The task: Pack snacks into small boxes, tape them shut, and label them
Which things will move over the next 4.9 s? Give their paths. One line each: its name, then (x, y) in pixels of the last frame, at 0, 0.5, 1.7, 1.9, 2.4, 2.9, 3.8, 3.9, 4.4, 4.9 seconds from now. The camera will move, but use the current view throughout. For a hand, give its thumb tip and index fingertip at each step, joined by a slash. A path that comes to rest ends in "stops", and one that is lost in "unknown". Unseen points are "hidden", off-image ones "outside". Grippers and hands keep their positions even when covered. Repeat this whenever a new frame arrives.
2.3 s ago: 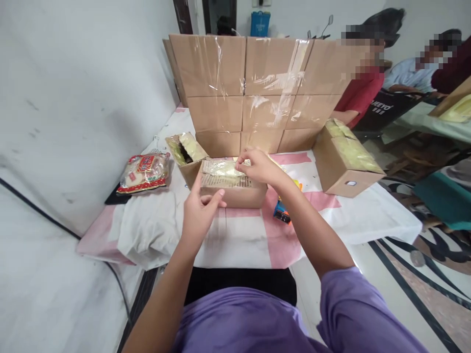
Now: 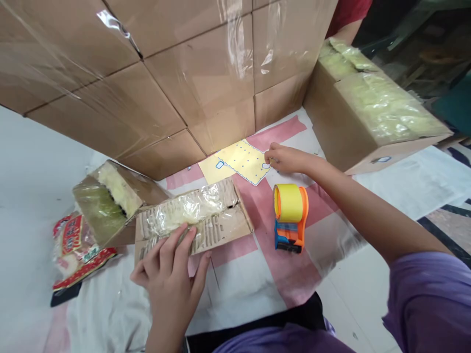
small cardboard box with printed flaps: (193, 222) (190, 221) (437, 307) outside (367, 114) stops
small cardboard box with yellow-taped flaps: (116, 203) (116, 203) (116, 203) (116, 203) (116, 203) (116, 203) (157, 237) (154, 240) (128, 247) (94, 275)
small blue-edged white label: (266, 165) (269, 155) hidden hidden hidden (382, 149) stops
left hand: (204, 248)/(194, 228) (197, 249)/(191, 226) (335, 352)/outside (448, 240)/outside (304, 228)/(334, 206) unknown
right hand: (273, 163)/(265, 164) (271, 158)/(270, 162) outside (445, 261)/outside (394, 151)/(418, 149) (132, 189)/(139, 175) (168, 256)/(165, 229) (170, 262)/(169, 235) (173, 259)/(168, 260) outside

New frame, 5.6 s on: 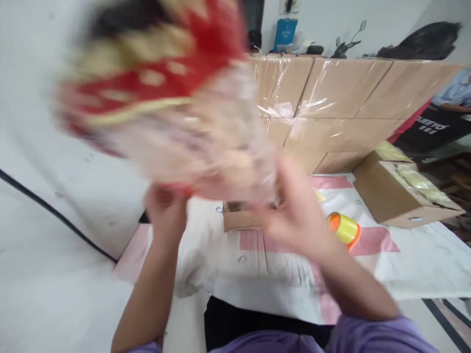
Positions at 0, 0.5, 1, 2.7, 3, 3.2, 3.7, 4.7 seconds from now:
red and clear rice cracker bag: (173, 103) (256, 205) (265, 216) hidden hidden hidden hidden hidden
orange and blue tape dispenser: (343, 231) (343, 231) (343, 231) (335, 251) (331, 245) (329, 241) stops
small cardboard box with yellow-taped flaps: (243, 216) (243, 216) (285, 212) (279, 204) (279, 204) (279, 204) (273, 200) (265, 196)
left hand: (183, 182)/(176, 162) (253, 217)/(256, 205) (262, 259)/(267, 223) (310, 275)/(310, 284) (271, 233)/(262, 224) (282, 215)/(266, 214) (265, 219)/(255, 206) (259, 220)/(268, 208)
right hand: (244, 190)/(240, 144) (266, 196)/(257, 190) (291, 185)/(284, 180) (377, 245)/(354, 253) unknown

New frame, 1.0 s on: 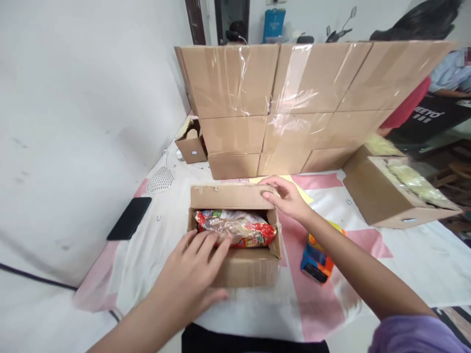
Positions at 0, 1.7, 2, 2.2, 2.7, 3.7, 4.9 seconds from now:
small cardboard box with yellow-taped flaps: (234, 235) (245, 216) (245, 216) (245, 216) (240, 211) (239, 203) (233, 233)
left hand: (230, 280)/(235, 237) (289, 292)/(290, 303) (238, 250)/(232, 238) (248, 230)/(233, 227) (232, 234)/(221, 218) (232, 231)/(240, 217) (226, 258)/(237, 262)
right hand: (262, 191)/(256, 185) (362, 257)/(338, 264) unknown

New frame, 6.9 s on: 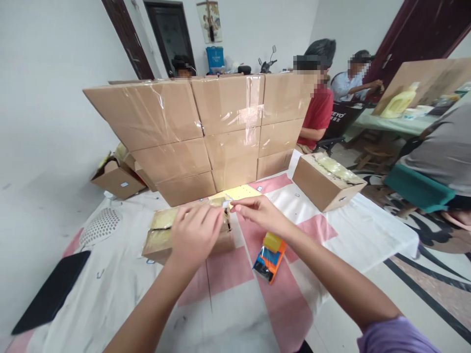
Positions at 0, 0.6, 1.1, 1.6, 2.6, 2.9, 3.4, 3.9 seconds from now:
small cardboard box with yellow-taped flaps: (188, 235) (190, 230) (185, 235) (291, 197) (321, 170) stops
large taped cardboard divider: (224, 133) (224, 133) (224, 133) (224, 133) (224, 133) (224, 135) (239, 129) (235, 131)
small blue-edged white label: (226, 204) (237, 215) hidden hidden hidden (335, 191) stops
left hand: (218, 211)/(219, 217) (176, 211)/(160, 209) (168, 217)/(158, 208) (252, 184)/(244, 159) (150, 169)/(108, 145) (149, 137)/(135, 133) (142, 131)/(135, 133) (96, 181)/(85, 182)
right hand: (235, 202)/(234, 210) (241, 214)/(236, 215) (225, 234)/(222, 206) (359, 220)/(339, 186) (338, 196)/(345, 198) (343, 172)/(351, 168) (276, 130)/(279, 124) (164, 167)/(154, 148)

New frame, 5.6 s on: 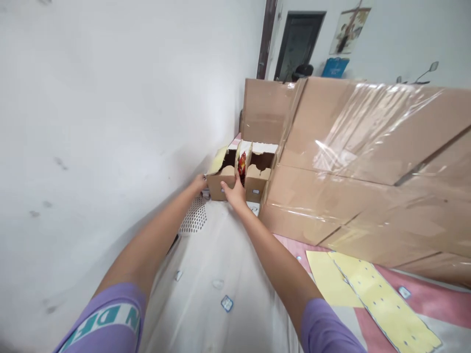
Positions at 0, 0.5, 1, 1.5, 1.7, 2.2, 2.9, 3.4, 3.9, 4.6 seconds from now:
small cardboard box with yellow-taped flaps: (224, 175) (214, 343) outside outside outside outside hidden hidden hidden outside
small green and white pack: hidden hidden hidden (228, 297) outside outside outside outside outside hidden
right hand: (223, 181)/(236, 169) outside/(216, 322) unknown

